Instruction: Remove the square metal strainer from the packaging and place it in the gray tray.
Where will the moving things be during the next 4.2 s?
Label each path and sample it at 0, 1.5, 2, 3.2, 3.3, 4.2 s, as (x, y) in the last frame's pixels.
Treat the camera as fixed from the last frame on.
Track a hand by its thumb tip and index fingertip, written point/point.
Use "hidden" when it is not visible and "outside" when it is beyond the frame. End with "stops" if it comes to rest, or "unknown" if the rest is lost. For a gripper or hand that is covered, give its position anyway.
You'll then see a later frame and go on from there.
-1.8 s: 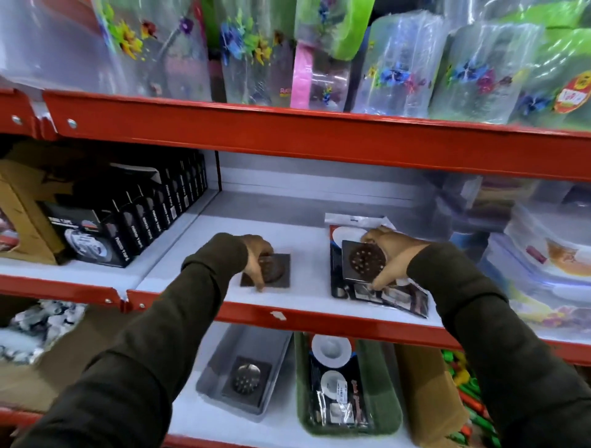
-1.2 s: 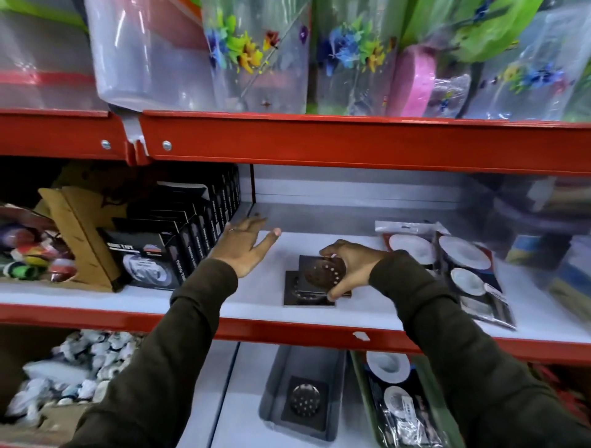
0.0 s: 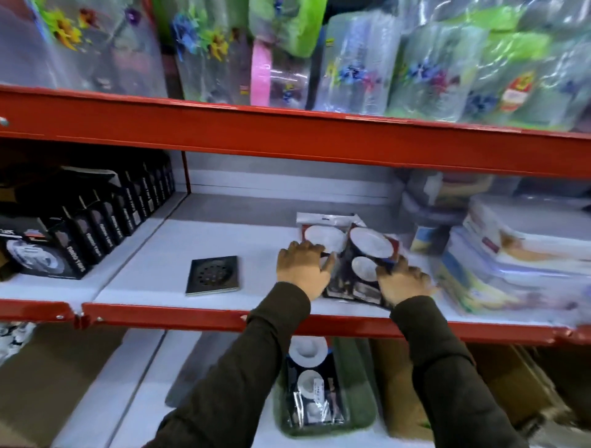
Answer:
square metal strainer: (201, 276) (201, 276) (201, 276) (201, 276) (201, 276) (214, 263)
square metal strainer: (213, 274) (213, 274) (199, 273) (211, 382) (204, 382) (176, 385)
packet of round white strainers: (367, 264) (356, 268) (341, 269) stops
left hand: (331, 258)/(320, 255) (226, 278)/(208, 252) (160, 283)/(149, 244) (160, 283)/(153, 244) stops
right hand: (380, 271)/(399, 264) (338, 279)/(335, 255) (210, 298)/(212, 253) (205, 411)/(217, 366) (192, 403)/(209, 367) (202, 297)/(215, 245)

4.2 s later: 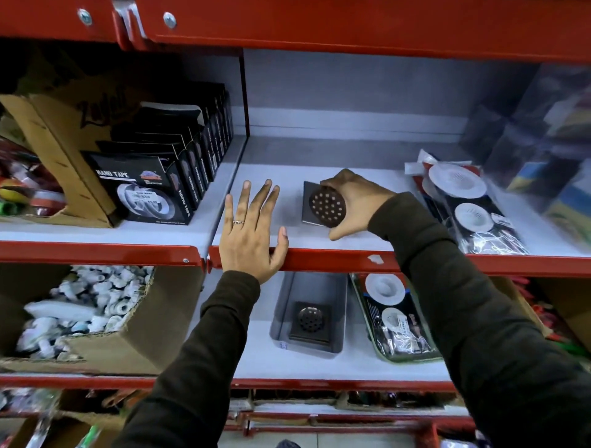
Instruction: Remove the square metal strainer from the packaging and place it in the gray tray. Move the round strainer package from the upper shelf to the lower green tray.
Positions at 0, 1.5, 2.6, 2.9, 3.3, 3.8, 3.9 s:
square metal strainer: (325, 205) (304, 320) (304, 320) (304, 320) (304, 320) hidden hidden
packet of round white strainers: (467, 207) (467, 207) (480, 366) (436, 329) (485, 339) (485, 339) hidden
packet of round white strainers: hidden hidden (466, 210) (466, 210) (466, 210) (508, 234) (508, 284)
left hand: (280, 228)/(270, 188) (317, 198)/(304, 187) (440, 417)/(445, 409) (418, 357)/(410, 349) (477, 241)/(461, 226) (499, 276)/(499, 275) (494, 347)/(493, 338)
right hand: (328, 239)/(323, 187) (475, 242)/(487, 229) (511, 421)/(507, 407) (458, 349)/(455, 335) (542, 235)/(557, 209) (566, 275)/(543, 254) (578, 337)/(543, 310)

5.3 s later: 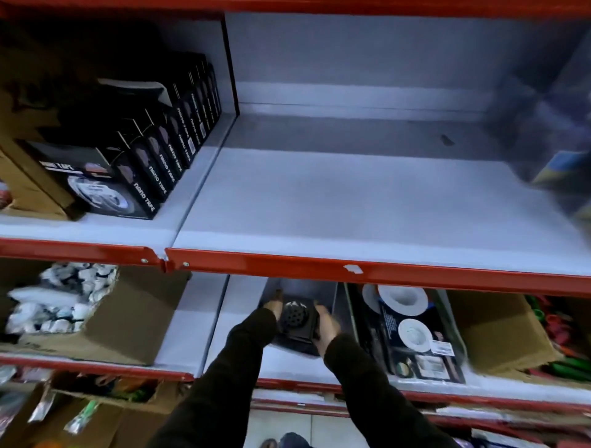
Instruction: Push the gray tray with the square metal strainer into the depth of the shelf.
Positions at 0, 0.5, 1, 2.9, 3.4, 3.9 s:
left hand: (280, 289)/(281, 305) (286, 312)/(277, 295) (295, 306)/(294, 286) unknown
right hand: (311, 298)/(302, 313) (300, 321)/(314, 313) (289, 339)/(297, 302) unknown

